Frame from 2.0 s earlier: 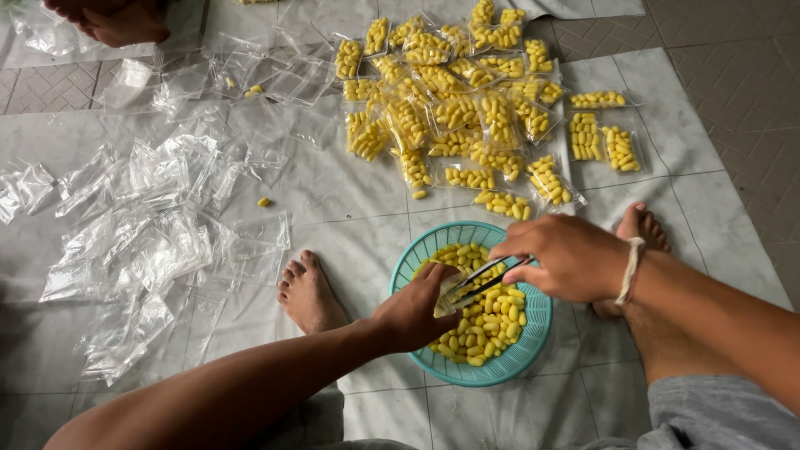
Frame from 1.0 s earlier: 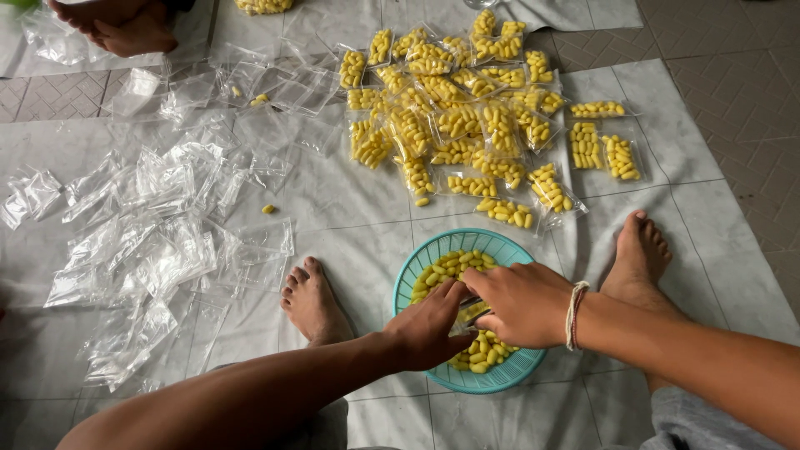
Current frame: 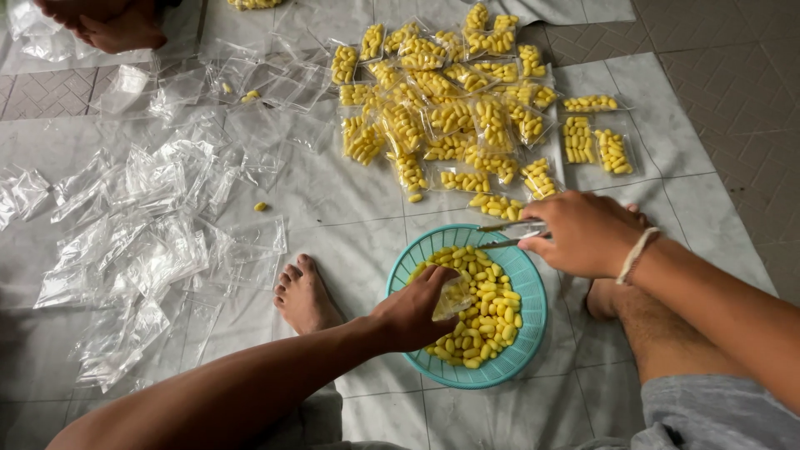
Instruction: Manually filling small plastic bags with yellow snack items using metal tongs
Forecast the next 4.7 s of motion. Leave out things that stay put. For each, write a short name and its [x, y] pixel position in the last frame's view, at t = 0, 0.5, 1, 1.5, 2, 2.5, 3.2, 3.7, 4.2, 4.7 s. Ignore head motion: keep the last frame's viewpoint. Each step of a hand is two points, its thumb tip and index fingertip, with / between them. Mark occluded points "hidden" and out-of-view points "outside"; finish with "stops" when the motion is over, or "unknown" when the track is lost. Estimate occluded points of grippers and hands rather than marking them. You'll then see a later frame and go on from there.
metal tongs: [515, 234] [492, 258] [498, 236] [495, 228] [503, 248] [468, 294] [515, 223] [483, 251] [484, 221] [517, 252]
yellow snack piece: hidden hidden hidden [463, 234] [449, 272] hidden hidden hidden hidden hidden
yellow snack piece: hidden hidden hidden hidden hidden hidden hidden hidden [451, 229] [451, 279]
left hand: [457, 321]/[455, 278] [455, 321]/[451, 275] [453, 317]/[448, 271] [452, 313]/[446, 269] [454, 305]/[446, 262] [460, 326]/[463, 285] [453, 319]/[455, 270] [450, 327]/[467, 287] [450, 323]/[461, 278] [450, 323]/[451, 274]
right hand: [523, 245]/[524, 226] [498, 264]/[500, 248] [509, 244]/[508, 228] [509, 235]/[504, 222] [521, 253]/[511, 237] [469, 306]/[481, 292] [521, 238]/[521, 208] [494, 264]/[505, 248] [503, 230]/[508, 220] [535, 264]/[523, 238]

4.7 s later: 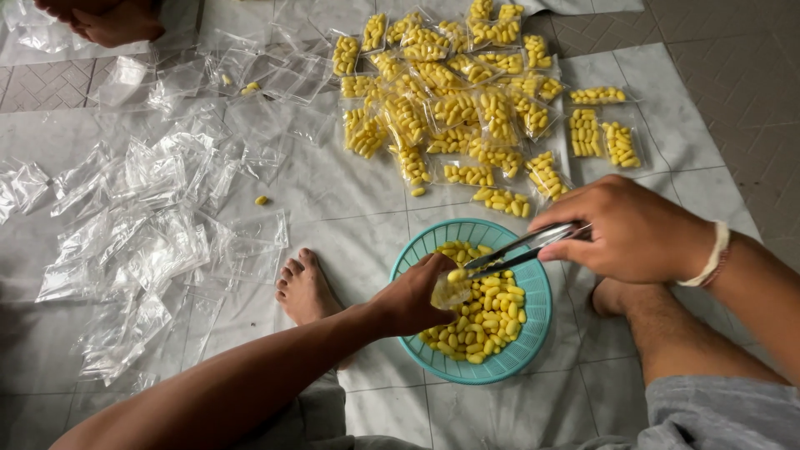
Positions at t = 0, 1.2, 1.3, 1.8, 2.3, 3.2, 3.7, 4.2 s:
metal tongs: [522, 247] [502, 244] [501, 248] [485, 262] [507, 211] [462, 307] [512, 255] [494, 250]
small clear plastic bag: [450, 290] [442, 292] [438, 297] [442, 318] [431, 299] [444, 314] [456, 336] [457, 337]
left hand: [453, 318]/[454, 269] [443, 318]/[450, 269] [442, 322]/[447, 271] [445, 341]/[456, 293] [435, 321]/[439, 275] [447, 334]/[454, 291] [453, 359]/[470, 316] [452, 359]/[471, 319]
right hand: [541, 260]/[529, 233] [519, 254]/[529, 237] [518, 259]/[527, 245] [494, 274]/[500, 260] [530, 217]/[520, 193] [482, 312]/[478, 290] [529, 267]/[537, 252] [504, 263]/[516, 247]

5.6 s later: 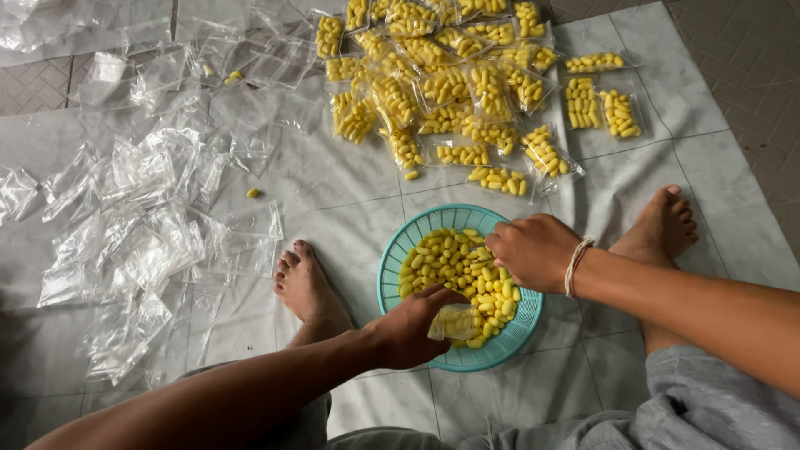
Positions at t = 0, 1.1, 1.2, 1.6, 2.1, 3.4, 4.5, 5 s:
metal tongs: [486, 251] [504, 217] [514, 237] [479, 283] [456, 307] [461, 307] [452, 314] [452, 314]
yellow snack piece: hidden [430, 243] [438, 271] hidden hidden hidden hidden hidden
left hand: [448, 345]/[468, 303] [443, 332]/[458, 288] [443, 331]/[457, 289] [441, 329]/[454, 288] [443, 335]/[454, 294] [445, 334]/[456, 296] stops
right hand: [499, 259]/[506, 253] [533, 225]/[518, 196] [539, 246]/[520, 215] [497, 286]/[489, 273] [472, 315]/[481, 299] [475, 316]/[484, 299] [465, 327]/[472, 305] [464, 326]/[472, 304]

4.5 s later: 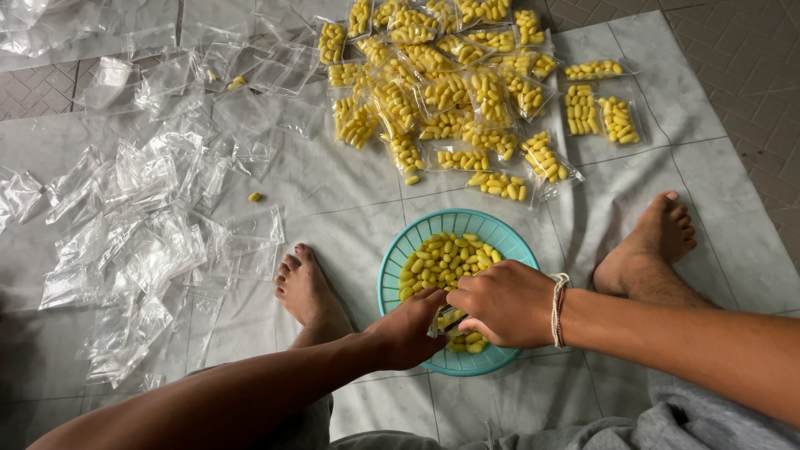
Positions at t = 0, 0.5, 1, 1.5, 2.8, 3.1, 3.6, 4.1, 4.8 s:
metal tongs: [451, 318] [451, 317] [452, 316] [479, 251] [499, 292] [496, 273] [511, 214] [499, 258] [464, 307]
small clear plastic bag: [440, 323] [440, 322] [440, 321] [447, 315] [453, 321] [450, 315] [437, 295] [436, 298] [446, 314]
yellow snack piece: hidden hidden hidden hidden hidden [465, 285] [452, 218] [441, 277] hidden
left hand: [445, 342]/[454, 306] [446, 341]/[455, 305] [447, 339]/[455, 301] [448, 333]/[460, 292] [450, 341]/[466, 300] [450, 337]/[463, 295] [439, 315]/[445, 277] [437, 315]/[439, 283] [452, 331]/[457, 297]
right hand: [464, 330]/[471, 308] [464, 329]/[471, 307] [465, 327]/[472, 307] [483, 258]/[482, 239] [520, 296]/[534, 288] [524, 275]/[532, 273] [534, 219]/[525, 203] [522, 258]/[507, 241] [483, 318]/[490, 297]

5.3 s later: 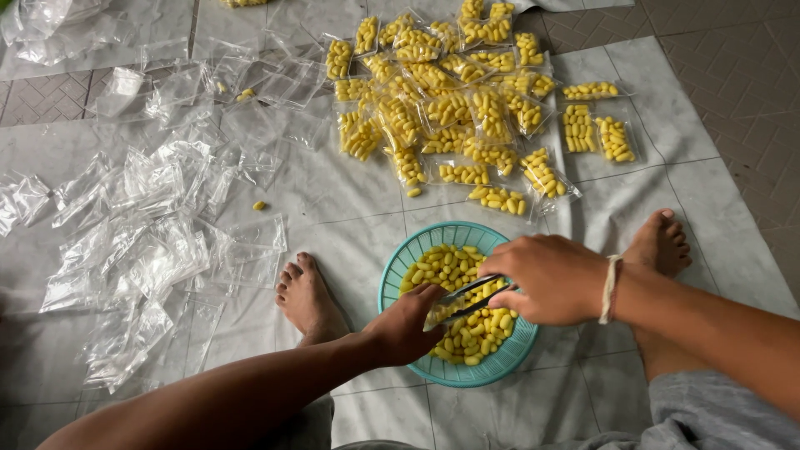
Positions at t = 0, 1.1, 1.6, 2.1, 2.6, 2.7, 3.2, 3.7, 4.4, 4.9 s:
metal tongs: [475, 296] [504, 284] [509, 309] [503, 288] [507, 288] [509, 265] [489, 283] [460, 308] [504, 283] [499, 303]
yellow snack piece: hidden hidden hidden hidden [492, 299] [493, 270] [448, 305] hidden hidden hidden
right hand: [492, 307]/[481, 275] [517, 293]/[532, 277] [524, 317]/[530, 298] [522, 292]/[532, 279] [525, 292]/[532, 279] [519, 278]/[529, 264] [512, 283]/[502, 270] [478, 317]/[485, 303] [514, 292]/[526, 277] [519, 310]/[526, 293]

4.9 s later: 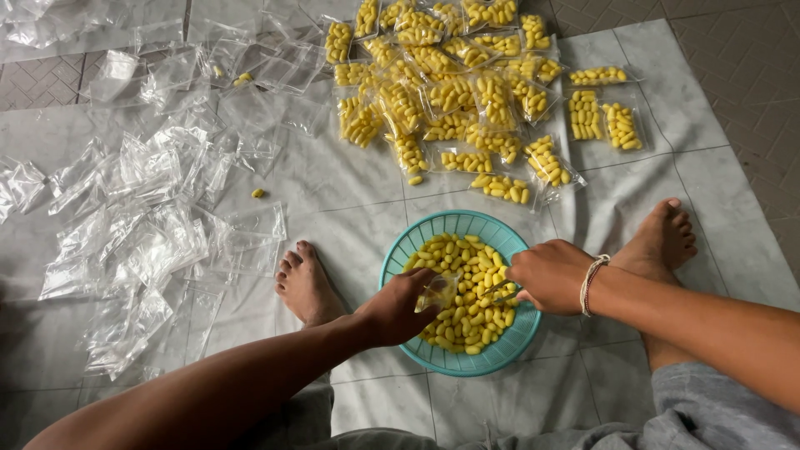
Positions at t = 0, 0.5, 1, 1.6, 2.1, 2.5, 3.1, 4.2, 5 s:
metal tongs: [501, 292] [509, 207] [503, 253] [466, 298] [490, 251] [516, 274] [511, 285] [517, 262] [515, 247]
small clear plastic bag: [438, 292] [438, 294] [438, 295] [434, 309] [435, 291] [440, 300] stops
yellow snack piece: hidden [459, 210] [447, 274] hidden hidden hidden hidden hidden hidden
left hand: [435, 309]/[439, 285] [435, 311]/[439, 287] [440, 309]/[440, 291] [439, 322]/[445, 303] [434, 309]/[434, 288] stops
right hand: [521, 299]/[529, 283] [523, 224]/[522, 198] [526, 266]/[510, 236] [487, 305]/[500, 291] [499, 259]/[499, 242] [529, 283]/[546, 270] [529, 291]/[539, 276] [535, 270]/[548, 258] [532, 261]/[546, 247]

